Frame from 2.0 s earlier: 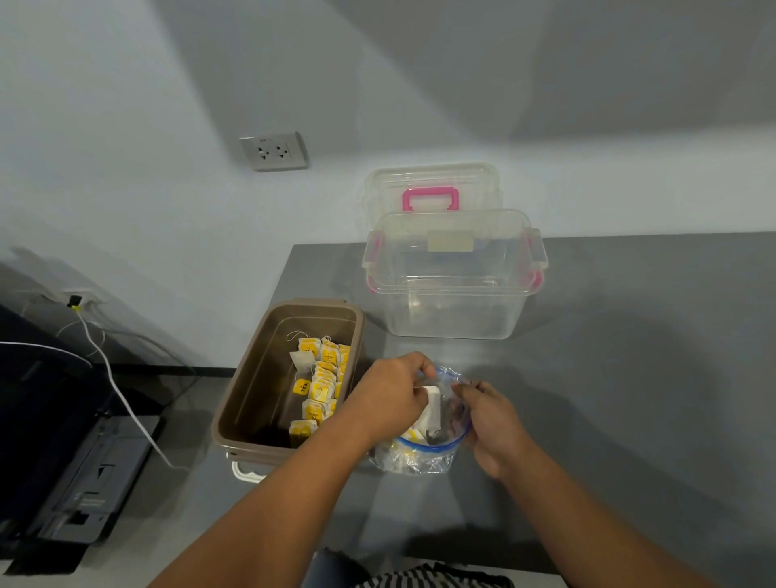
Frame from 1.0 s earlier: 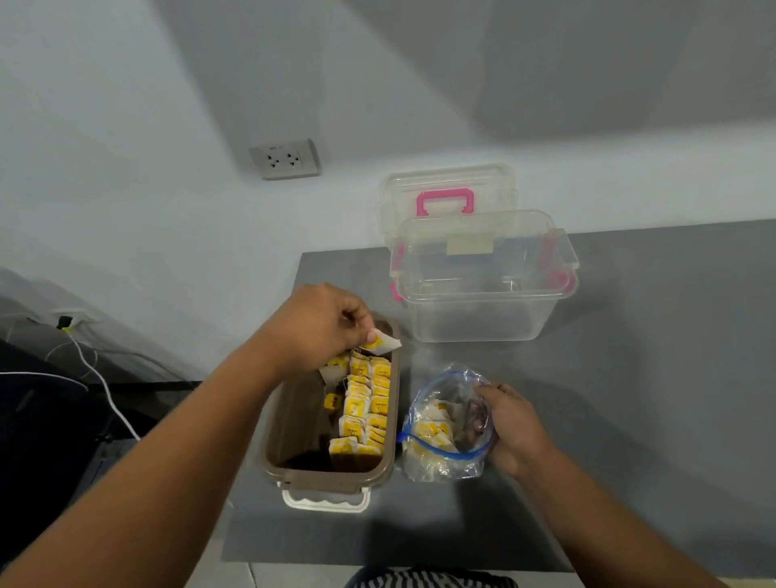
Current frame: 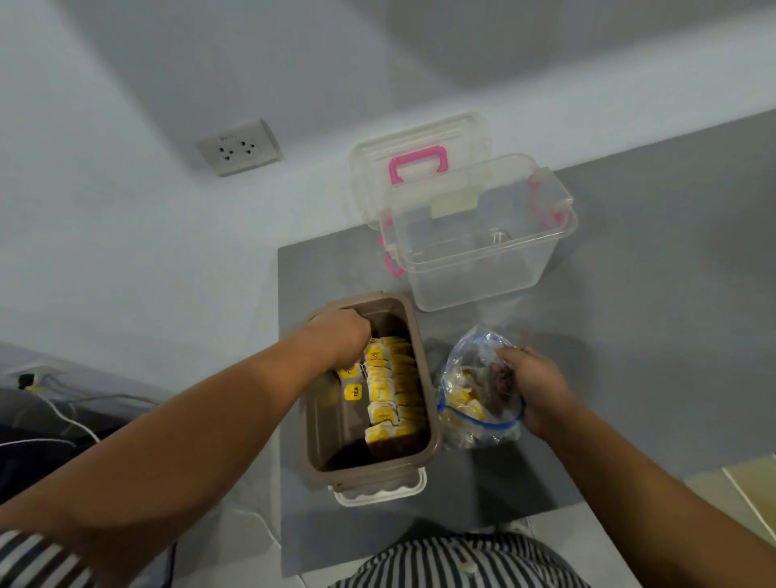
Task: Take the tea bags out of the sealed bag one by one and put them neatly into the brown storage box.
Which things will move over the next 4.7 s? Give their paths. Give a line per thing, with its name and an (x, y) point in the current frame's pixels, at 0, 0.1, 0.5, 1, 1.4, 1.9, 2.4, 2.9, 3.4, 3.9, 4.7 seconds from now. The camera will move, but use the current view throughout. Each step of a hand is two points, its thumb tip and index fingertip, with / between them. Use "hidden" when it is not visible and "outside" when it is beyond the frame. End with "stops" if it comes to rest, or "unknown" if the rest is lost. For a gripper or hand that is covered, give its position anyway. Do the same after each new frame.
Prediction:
clear zip bag with blue seal: (479, 394) (479, 394) (477, 396) (477, 398) (492, 405) (522, 389) (514, 381) (521, 360) (501, 369) stops
tea bag with yellow tag: hidden hidden hidden hidden hidden hidden (512, 376) (504, 359) (492, 335) (355, 376) (352, 381)
left hand: (351, 349)/(347, 351) (348, 346)/(347, 352) (340, 345)/(347, 349) (358, 332)/(356, 335) (496, 365)/(501, 360) (506, 403)/(499, 389) (507, 372)/(500, 369) (506, 374)/(504, 366) (483, 335)/(481, 331) (345, 356)/(348, 357) (346, 368)/(338, 370)
right hand: (495, 352)/(492, 357) (495, 354)/(492, 360) (492, 353)/(491, 360) (486, 375)/(494, 371) (500, 389)/(494, 376) (536, 362)/(532, 353) (521, 362)/(534, 379) (539, 370)/(526, 350) (509, 325)/(499, 336) (503, 329)/(492, 340) (501, 327)/(493, 336)

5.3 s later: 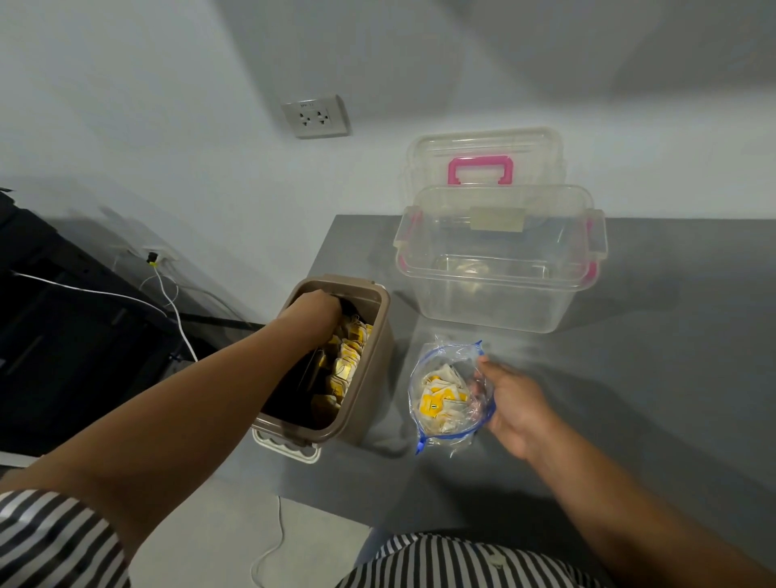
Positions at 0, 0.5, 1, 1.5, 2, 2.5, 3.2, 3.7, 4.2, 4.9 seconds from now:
clear zip bag with blue seal: (449, 395) (451, 399) (450, 400) (450, 400) (453, 411) stops
left hand: (330, 320)/(326, 320) (315, 343)/(314, 338) (329, 310)/(331, 341) (330, 297)/(334, 331) (444, 359)/(452, 354) (459, 412)/(459, 410) (456, 414)/(456, 403) (447, 395)/(451, 385) (443, 392)/(449, 378) (443, 380)/(443, 385)
right hand: (474, 360)/(459, 366) (476, 363)/(460, 367) (476, 363)/(460, 370) (477, 363)/(460, 373) (479, 368)/(463, 377) (476, 377)/(465, 382) (472, 372)/(461, 378) (476, 373)/(462, 375) (478, 371)/(466, 379) (476, 370)/(461, 375)

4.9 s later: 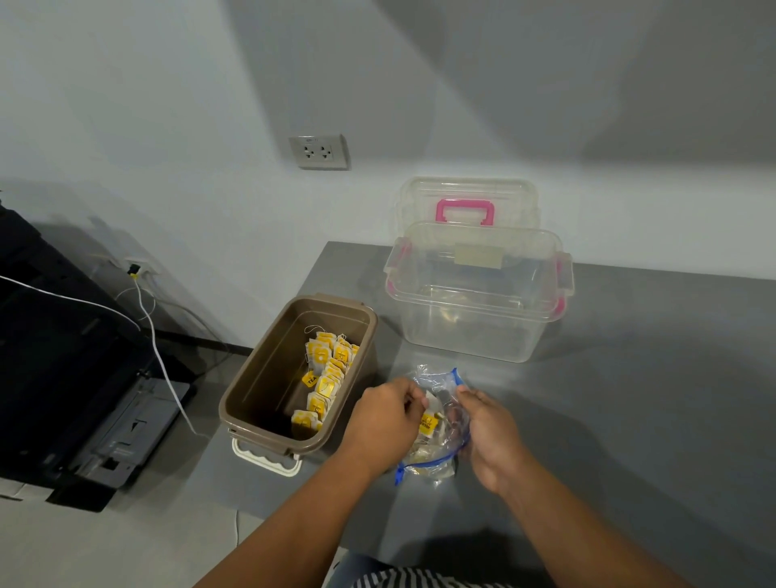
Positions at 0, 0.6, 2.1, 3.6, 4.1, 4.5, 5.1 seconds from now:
clear zip bag with blue seal: (435, 427) (431, 429) (426, 421) (433, 436) (439, 438) stops
tea bag with yellow tag: (429, 418) (413, 389) hidden (314, 365) stops
left hand: (424, 399)/(424, 404) (418, 398)/(425, 378) (312, 344)/(311, 346) (433, 404)/(435, 393) (440, 442)/(438, 430) (438, 426)/(433, 424) (440, 438)/(459, 417)
right hand: (455, 392)/(441, 396) (455, 393)/(441, 395) (454, 387)/(442, 394) (460, 396)/(445, 398) (459, 404)/(447, 409) stops

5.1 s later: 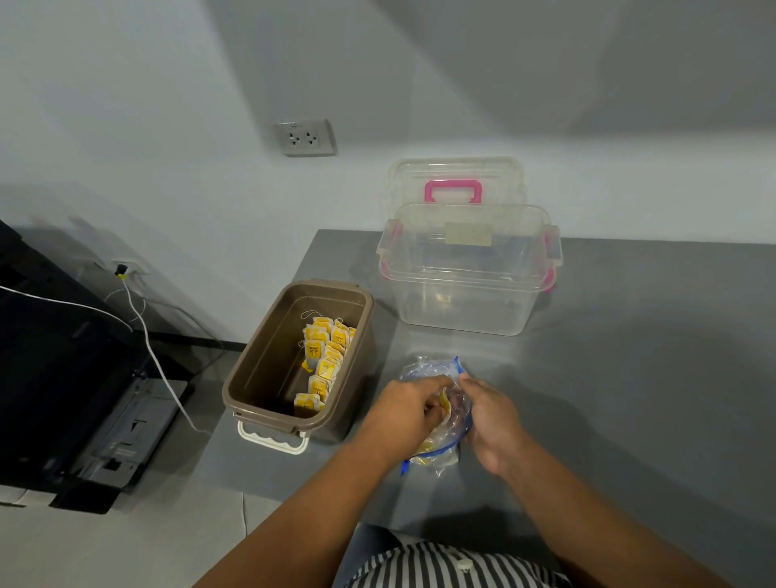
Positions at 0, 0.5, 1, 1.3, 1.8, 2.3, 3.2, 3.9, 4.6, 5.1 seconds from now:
clear zip bag with blue seal: (439, 415) (428, 409) (409, 396) (405, 397) (398, 396) (403, 398) (403, 402) (398, 403) (428, 404) (426, 409)
tea bag with yellow tag: (443, 400) (426, 383) (341, 317) (295, 331) (297, 362) (303, 356) hidden (311, 351) stops
left hand: (440, 408)/(458, 387) (429, 381)/(429, 377) (331, 315)/(333, 312) (294, 319)/(290, 322) (294, 345)/(294, 349) (311, 329)/(304, 332) (304, 369)/(314, 343) (334, 315)/(333, 321) (409, 408)/(414, 402) (405, 415)/(410, 409)
right hand: (459, 380)/(443, 385) (450, 373)/(436, 378) (441, 368)/(426, 370) (436, 372)/(423, 373) (430, 378)/(415, 377) (439, 385)/(419, 381) (436, 389)/(419, 384) (432, 388)/(414, 385) (452, 378)/(447, 385) (447, 381)/(439, 385)

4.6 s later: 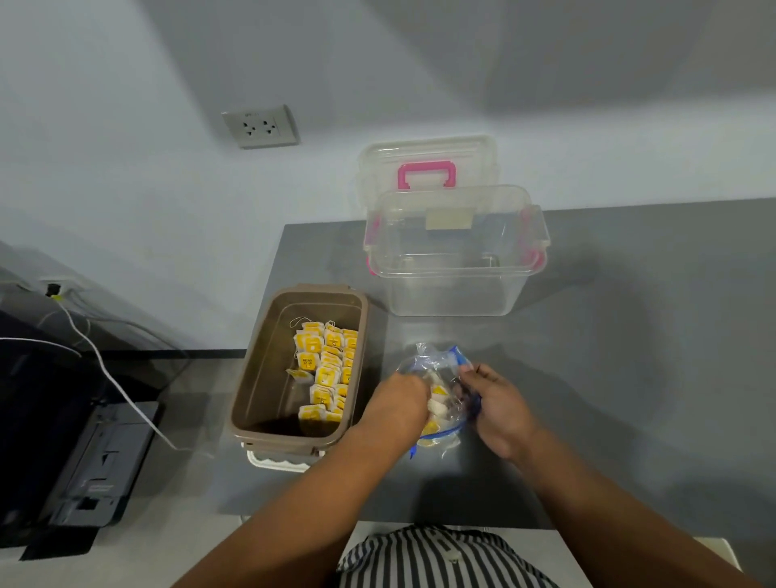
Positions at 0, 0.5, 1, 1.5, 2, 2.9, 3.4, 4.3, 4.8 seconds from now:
clear zip bag with blue seal: (440, 399) (438, 403) (440, 408) (438, 409) (438, 405) (425, 393) (421, 392) stops
tea bag with yellow tag: hidden hidden (433, 405) (436, 406) (434, 398) (294, 364) (296, 381) (301, 379) (300, 373)
left hand: (420, 404)/(422, 396) (418, 412)/(420, 405) (422, 392)/(430, 394) (433, 386)/(444, 386) (406, 412)/(413, 389) (290, 358)/(293, 342) (287, 355)/(284, 359) (299, 361)/(298, 349) (340, 331)/(333, 329)
right hand: (459, 369)/(457, 378) (455, 374)/(448, 378) (459, 377)/(451, 381) (459, 377)/(447, 378) (460, 377)/(450, 376) (450, 368)/(438, 368) (450, 363)/(440, 365) (446, 361)/(433, 366) (425, 387)/(438, 405)

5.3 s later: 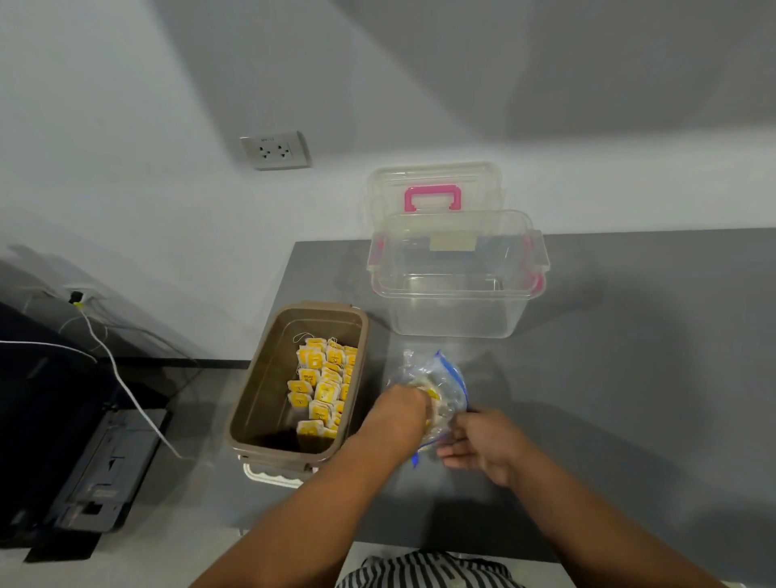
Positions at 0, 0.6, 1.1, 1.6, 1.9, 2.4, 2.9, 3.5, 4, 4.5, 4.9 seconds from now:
clear zip bag with blue seal: (434, 401) (445, 399) (444, 393) (419, 408) (414, 413) (416, 412) (415, 413) (415, 415) (415, 413) (416, 416) (431, 426)
tea bag with yellow tag: hidden (448, 404) (447, 386) (408, 358) (318, 359) (280, 413) (296, 408) hidden hidden (295, 397) (295, 397)
left hand: (417, 412)/(425, 408) (448, 405)/(444, 400) (440, 382)/(436, 384) (400, 354)/(400, 349) (317, 353)/(316, 347) (278, 397)/(283, 397) (299, 387)/(296, 383) (295, 401)/(300, 378) (296, 400)/(301, 372) (344, 360)/(337, 362) (421, 415)/(425, 409)
right hand: (450, 423)/(439, 422) (464, 384)/(441, 385) (463, 366)/(463, 380) (440, 370)/(436, 383) (436, 377)/(433, 394) (440, 377)/(435, 395) (440, 378)/(434, 395) (440, 379)/(433, 393) (441, 378)/(434, 393) (441, 379)/(436, 399) (440, 390)/(440, 410)

